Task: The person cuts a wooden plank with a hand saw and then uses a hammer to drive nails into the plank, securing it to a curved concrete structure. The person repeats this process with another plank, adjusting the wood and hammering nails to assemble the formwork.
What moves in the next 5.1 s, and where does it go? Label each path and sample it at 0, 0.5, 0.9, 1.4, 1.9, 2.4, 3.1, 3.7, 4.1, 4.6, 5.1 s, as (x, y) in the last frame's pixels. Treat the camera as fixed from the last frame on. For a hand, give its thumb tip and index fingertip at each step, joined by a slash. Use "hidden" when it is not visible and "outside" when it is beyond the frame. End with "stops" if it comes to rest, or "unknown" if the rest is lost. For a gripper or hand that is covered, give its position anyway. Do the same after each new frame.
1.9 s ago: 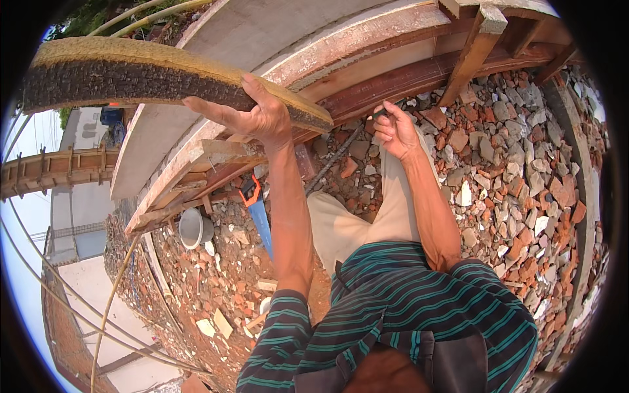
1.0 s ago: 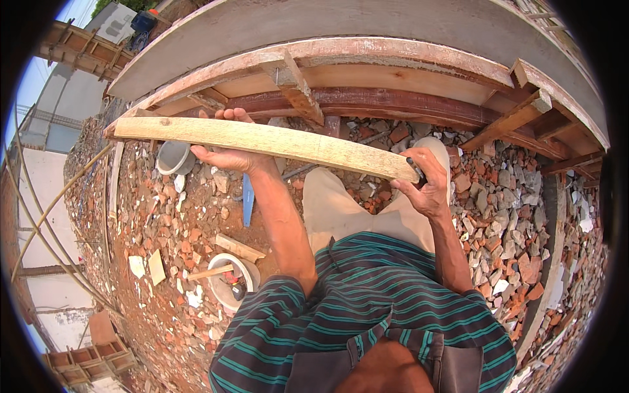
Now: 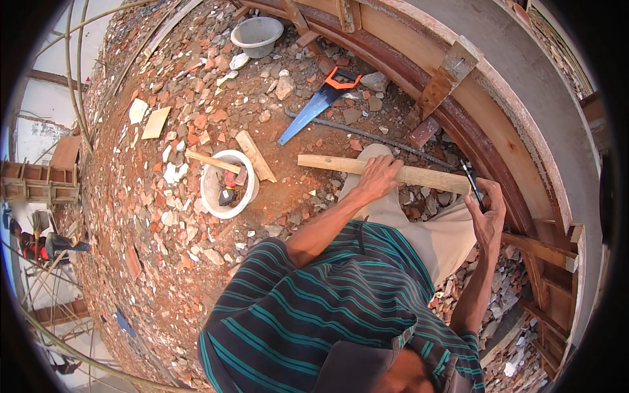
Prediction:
long wooden plank: (388, 173) (326, 173) (324, 191) (324, 191) (324, 191) (324, 191) (324, 191) (324, 191) (317, 183) (295, 176) (432, 53)
hand saw with orange handle: (319, 102) (319, 102) (319, 102) (319, 102) (319, 102) (319, 102) (359, 150) (415, 208) (486, 145) (551, 111) hidden
black pencil: (473, 185) (385, 185) (364, 188) (265, 193) hidden hidden hidden hidden hidden hidden hidden
left hand: (399, 186)/(400, 165) (350, 169)/(340, 155) (254, 167)/(245, 163) (261, 186)/(271, 193) (234, 163)/(227, 171) (292, 133)/(286, 138) (270, 147)/(259, 158) (331, 142)/(330, 134) (319, 200)/(306, 187) (296, 197)/(287, 179) (441, 57)/(426, 55)
right hand: (469, 197)/(477, 182) (389, 207)/(385, 197) (372, 209)/(367, 198) (277, 206)/(275, 205) (395, 206)/(392, 203) (397, 222)/(394, 218) (448, 160)/(442, 153) (466, 247)/(464, 236) (514, 276)/(513, 258) (555, 273)/(554, 257) unknown

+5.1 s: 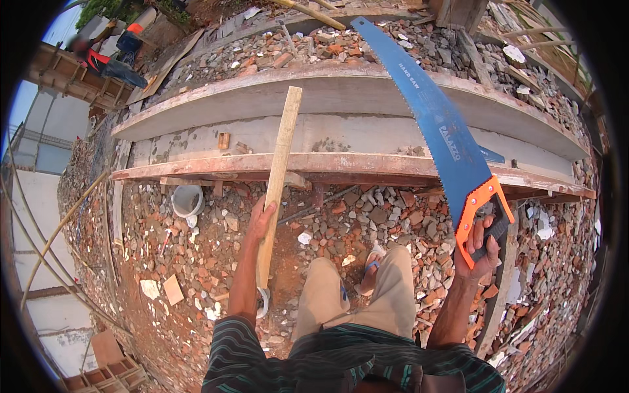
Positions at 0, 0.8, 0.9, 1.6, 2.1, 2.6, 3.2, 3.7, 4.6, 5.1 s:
long wooden plank: (275, 189) (324, 211) (325, 211) (307, 178) (310, 173) (310, 173) (309, 179) stops
hand saw with orange handle: (445, 138) (334, 131) (330, 134) (382, 118) (359, 155) (343, 178) (332, 178) (333, 174) stops
left hand: (276, 205)/(274, 194) (321, 217)/(317, 201) (322, 217)/(317, 202) (288, 178)/(300, 169) (333, 165)/(329, 162) (337, 159)/(334, 161) (336, 162)/(334, 163) stops
right hand: (492, 237)/(488, 224) (391, 180)/(395, 159) (388, 178)/(393, 159) (417, 159)/(424, 158) (355, 209)/(374, 206) (323, 235)/(340, 228) (315, 225)/(341, 214) (314, 224)/(337, 203) (323, 198)/(340, 183) (331, 205)/(346, 192)

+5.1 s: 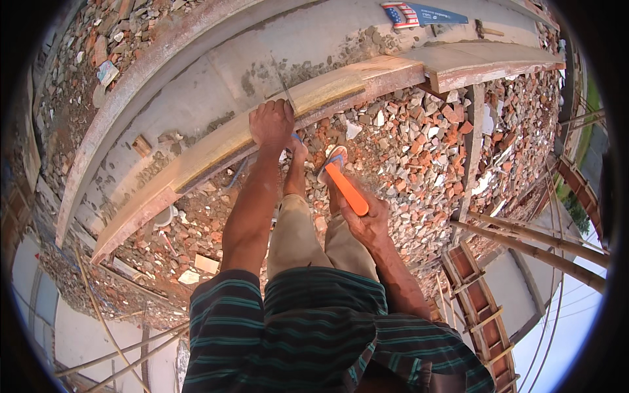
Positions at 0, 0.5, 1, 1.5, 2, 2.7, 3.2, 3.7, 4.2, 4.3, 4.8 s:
hand saw with orange handle: (314, 149) (308, 137) (327, 171) (346, 187) (342, 188) (316, 141) (340, 175) (349, 187) (349, 177) (317, 131) (305, 114)
right hand: (344, 208)/(349, 183) (334, 202)/(340, 175) (354, 235)/(362, 214) (362, 239)/(372, 218) (360, 243)/(368, 222) (334, 193)/(341, 171) (359, 227)/(365, 208) (369, 240)/(375, 221) (373, 225)/(376, 206) (347, 186)/(350, 169) (333, 170)/(334, 159)

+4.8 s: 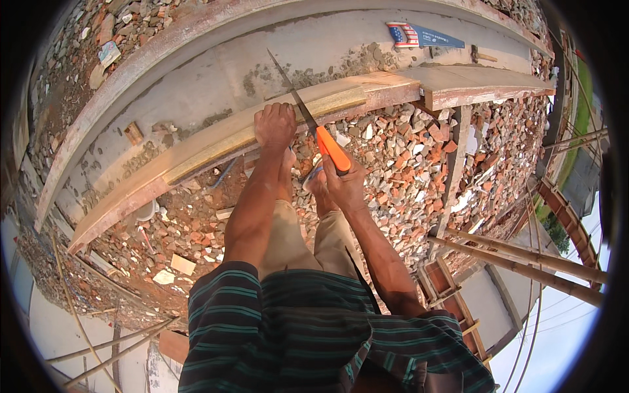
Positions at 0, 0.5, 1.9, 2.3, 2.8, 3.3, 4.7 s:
hand saw with orange handle: (309, 118) (308, 115) (314, 133) (306, 108) (317, 134) (327, 159) (333, 190)
left hand: (289, 109)/(286, 111) (289, 109)/(286, 111) (290, 108)/(287, 111) (290, 106)/(287, 110) (290, 108)/(288, 112) (288, 106)/(284, 111) (280, 97)/(275, 104)
right hand: (331, 173)/(333, 162) (327, 174)/(330, 160) (333, 184)/(334, 177) (323, 154)/(322, 149) (334, 179)/(335, 173) (343, 205)/(344, 197) (344, 222)/(349, 209)

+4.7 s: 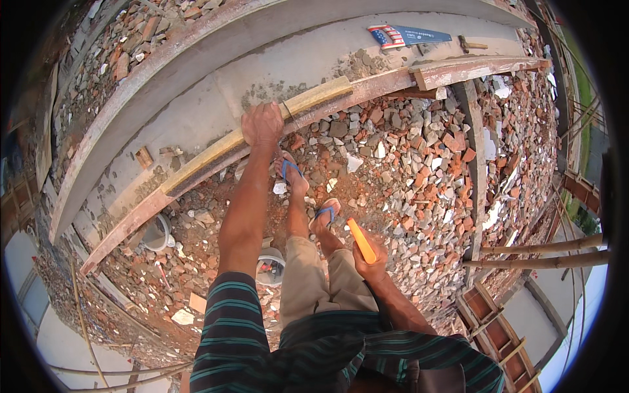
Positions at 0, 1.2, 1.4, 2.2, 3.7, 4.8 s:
long wooden plank: (250, 134) (251, 126) (251, 128) (250, 128) (209, 139) (177, 169)
hand saw with orange handle: (331, 192) (294, 117) (329, 194) (322, 171) (420, 203) (220, 144)
left hand: (272, 103)/(270, 112) (272, 102)/(269, 110) (271, 103)/(269, 112) (270, 100)/(268, 110) (251, 116)/(249, 93) (196, 195)/(188, 196)
right hand: (348, 231)/(352, 213) (311, 170)/(314, 152) (346, 230)/(350, 212) (337, 212)/(338, 195) (416, 234)/(425, 218) (268, 112)/(264, 103)

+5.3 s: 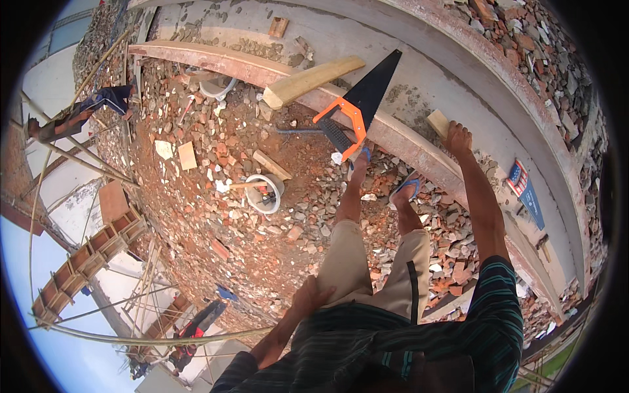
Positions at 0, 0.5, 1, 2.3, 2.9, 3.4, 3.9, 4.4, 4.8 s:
short wooden block: (444, 130) (449, 293) (402, 345) (426, 194) (435, 156) (439, 167) (439, 160) (450, 167) (450, 163)
left hand: (329, 290)/(316, 286) (320, 306)/(319, 305) (299, 294)/(295, 300) (392, 190)/(395, 185) (433, 144)/(436, 131) (435, 147)/(439, 130) (436, 148)/(441, 131) (437, 153)/(443, 131) (436, 156)/(447, 131)
right hand: (445, 139)/(453, 128) (453, 291)/(446, 283) (405, 344)/(407, 331) (420, 190)/(435, 190) (427, 148)/(438, 160) (433, 160)/(447, 159) (431, 154)/(447, 155) (451, 164)/(454, 162) (448, 158)/(453, 157)

